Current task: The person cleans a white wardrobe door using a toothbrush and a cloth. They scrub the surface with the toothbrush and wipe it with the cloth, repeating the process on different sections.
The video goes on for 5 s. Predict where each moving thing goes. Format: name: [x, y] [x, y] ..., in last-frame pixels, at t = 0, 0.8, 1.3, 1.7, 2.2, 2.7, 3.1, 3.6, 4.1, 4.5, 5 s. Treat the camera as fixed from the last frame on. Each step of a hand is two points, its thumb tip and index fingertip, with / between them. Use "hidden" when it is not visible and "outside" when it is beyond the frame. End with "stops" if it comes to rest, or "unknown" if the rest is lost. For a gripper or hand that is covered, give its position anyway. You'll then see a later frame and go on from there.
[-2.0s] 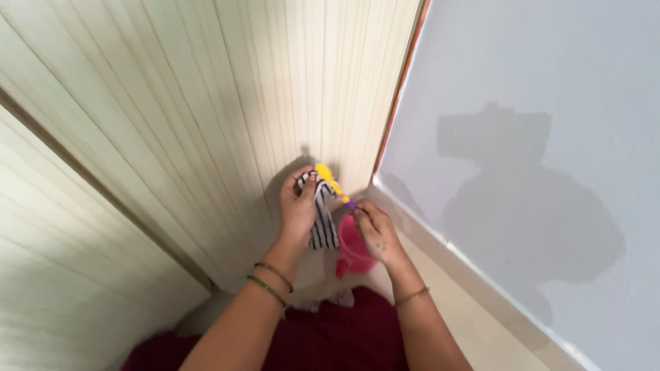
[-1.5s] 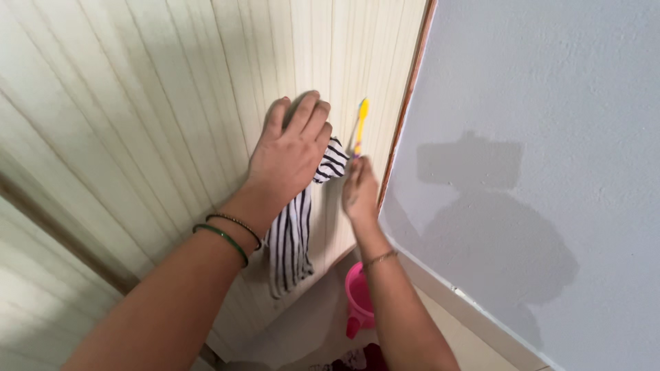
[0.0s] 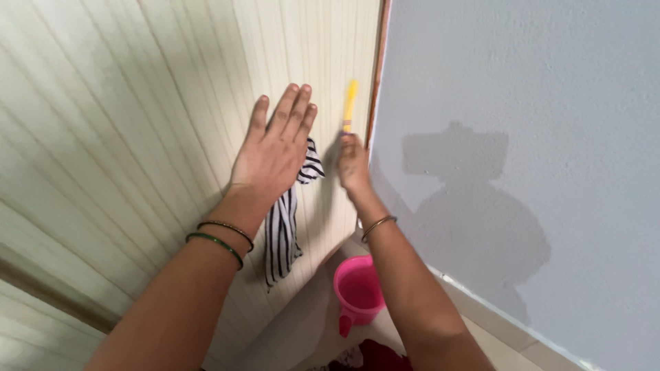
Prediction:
yellow and purple toothbrush: [348, 125] [338, 101] [345, 97] [368, 58] [341, 46] [347, 48] [335, 53] [324, 123] [335, 132] [285, 147] [312, 111]
black and white striped cloth: [287, 208] [281, 207] [280, 208] [285, 191] [289, 155] [293, 154] [288, 172] [271, 189] [260, 190] [189, 217] [177, 221]
left hand: [303, 145]/[309, 106] [303, 140]/[312, 95] [303, 140]/[313, 95] [305, 111]/[316, 64] [309, 68]/[314, 12] [313, 72]/[314, 15] [298, 96]/[306, 55] [278, 129]/[274, 83] [259, 139]/[259, 128] [204, 140]/[205, 136] [161, 161]/[173, 150]
right hand: [344, 132]/[335, 136] [341, 119]/[339, 120] [347, 113]/[348, 111] [369, 70]/[361, 87] [345, 64]/[345, 73] [351, 70]/[350, 66] [341, 75]/[342, 78] [328, 141]/[325, 141] [333, 142]/[332, 145] [291, 160]/[295, 149] [301, 149]/[300, 139]

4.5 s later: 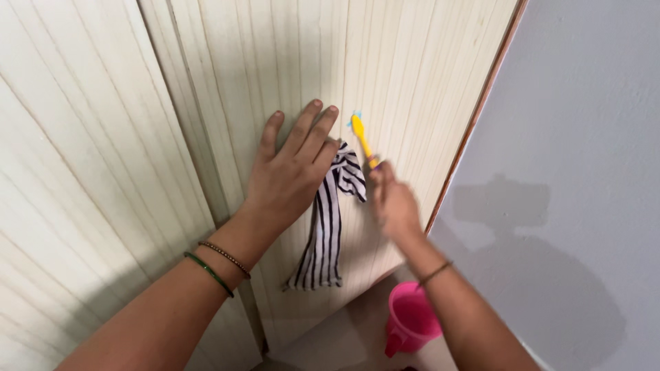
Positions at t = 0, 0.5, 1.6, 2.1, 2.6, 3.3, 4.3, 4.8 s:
yellow and purple toothbrush: [372, 161] [403, 130] [379, 150] [390, 123] [354, 146] [360, 118] [169, 157] [222, 195]
black and white striped cloth: [328, 214] [314, 217] [304, 220] [293, 225] [282, 365] stops
left hand: [326, 149]/[326, 145] [291, 163]/[299, 155] [288, 164]/[300, 154] [285, 159]/[304, 133] [307, 168]/[275, 96] [282, 183]/[252, 104] [194, 170]/[179, 166] [244, 189]/[229, 195]
right hand: [377, 173]/[380, 163] [388, 164]/[386, 154] [377, 169]/[371, 169] [378, 156]/[373, 147] [364, 161]/[371, 160] [366, 136]/[357, 140] [306, 217]/[303, 214] [291, 228]/[286, 225]

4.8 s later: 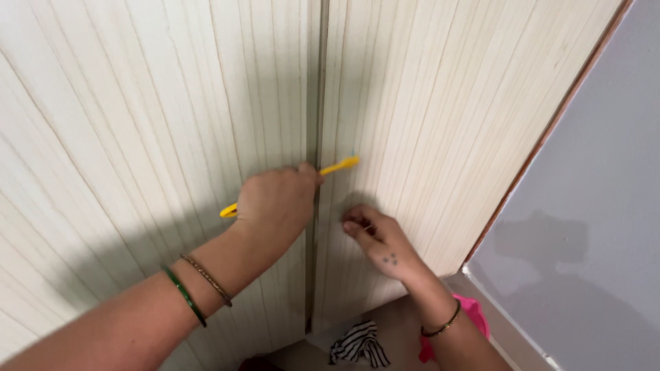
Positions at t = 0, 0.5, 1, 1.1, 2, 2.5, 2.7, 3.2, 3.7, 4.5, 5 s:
yellow and purple toothbrush: [294, 185] [381, 187] [403, 175] [393, 175] [424, 127] [392, 135] [382, 137] [373, 127] [381, 107] [459, 69] outside
left hand: [315, 182]/[299, 186] [375, 196]/[366, 164] [346, 181]/[338, 133] [344, 181]/[336, 131] [336, 181]/[332, 135] [339, 185]/[336, 139] [339, 182]/[340, 138] [337, 184]/[338, 141] [337, 183]/[339, 138] [359, 155]/[358, 91] [388, 94]/outside
right hand: [348, 225]/[343, 221] [370, 220]/[361, 204] [412, 197]/[402, 189] [407, 200]/[397, 179] [407, 160]/[406, 163] [401, 142]/[394, 140] [384, 145]/[397, 145] [378, 131]/[382, 140] [392, 123]/[395, 133] [425, 100]/[421, 107] outside/[467, 12]

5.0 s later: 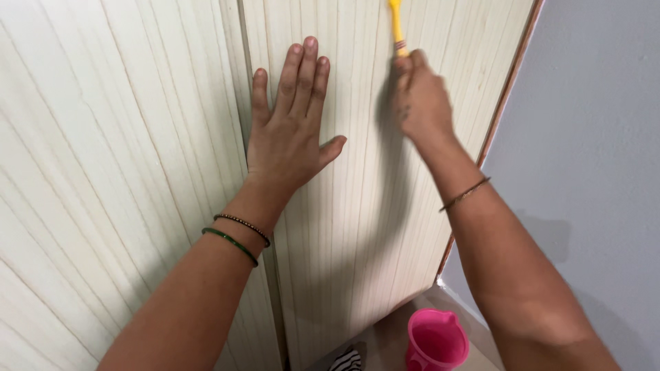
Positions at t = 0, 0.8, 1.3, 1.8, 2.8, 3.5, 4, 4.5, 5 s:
yellow and purple toothbrush: [400, 47] [353, 63] [350, 60] [342, 71] [427, 243] [438, 314] [448, 328] [431, 204] [409, 117]
black and white striped cloth: [346, 362] [346, 362] [346, 362] [346, 362] [346, 362] [349, 349] [370, 341] outside outside
left hand: [342, 138]/[321, 59] [348, 136]/[326, 59] [344, 138]/[324, 61] [343, 139]/[324, 65] [351, 187]/[341, 158] [335, 347]/[334, 342] [367, 333]/[357, 324] [374, 241]/[368, 218] [348, 175]/[329, 125]
right hand: [407, 61]/[397, 71] [362, 72]/[367, 81] [353, 69]/[364, 76] [348, 82]/[356, 86] [438, 246]/[440, 243] [454, 315]/[455, 314] [470, 336]/[472, 338] [439, 225]/[437, 221] [404, 143]/[394, 145]

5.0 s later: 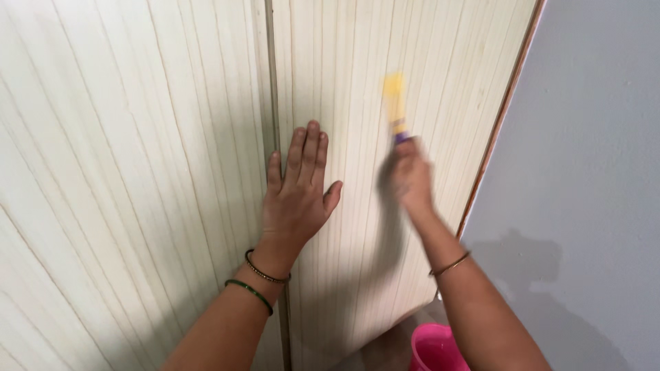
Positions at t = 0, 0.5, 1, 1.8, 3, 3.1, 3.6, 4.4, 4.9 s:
yellow and purple toothbrush: [399, 128] [351, 180] [378, 173] [413, 145] [387, 138] [327, 174] [372, 139] [411, 157] [353, 151]
left hand: [338, 181]/[320, 134] [340, 176]/[321, 128] [341, 181]/[323, 132] [362, 212]/[325, 140] [358, 229]/[326, 149] [361, 229]/[330, 149] [359, 236]/[316, 164] [355, 239]/[322, 168] [334, 200]/[325, 159]
right hand: [393, 152]/[385, 154] [374, 198]/[369, 189] [389, 184]/[381, 185] [410, 158]/[401, 164] [384, 161]/[378, 163] [358, 192]/[352, 183] [384, 157]/[379, 161] [396, 178]/[386, 184] [375, 166]/[374, 168]

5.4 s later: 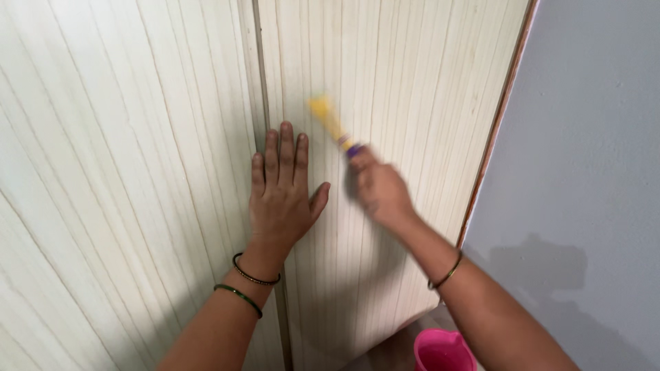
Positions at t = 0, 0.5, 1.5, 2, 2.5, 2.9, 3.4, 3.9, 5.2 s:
yellow and purple toothbrush: [345, 143] [365, 114] [408, 152] [348, 206] [351, 209] [364, 179] [346, 184] [343, 184] [381, 193]
left hand: [326, 178]/[300, 131] [325, 179]/[302, 134] [325, 197]/[313, 155] [348, 236]/[308, 183] [330, 252]/[294, 189] [323, 267]/[288, 207] [306, 267]/[287, 211] [307, 267]/[293, 213] [339, 250]/[318, 209]
right hand: [364, 155]/[361, 159] [376, 127]/[370, 136] [393, 174]/[384, 177] [371, 215]/[370, 213] [373, 204]/[372, 199] [371, 202]/[371, 202] [367, 182]/[373, 181] [359, 168]/[368, 171] [380, 213]/[376, 212]

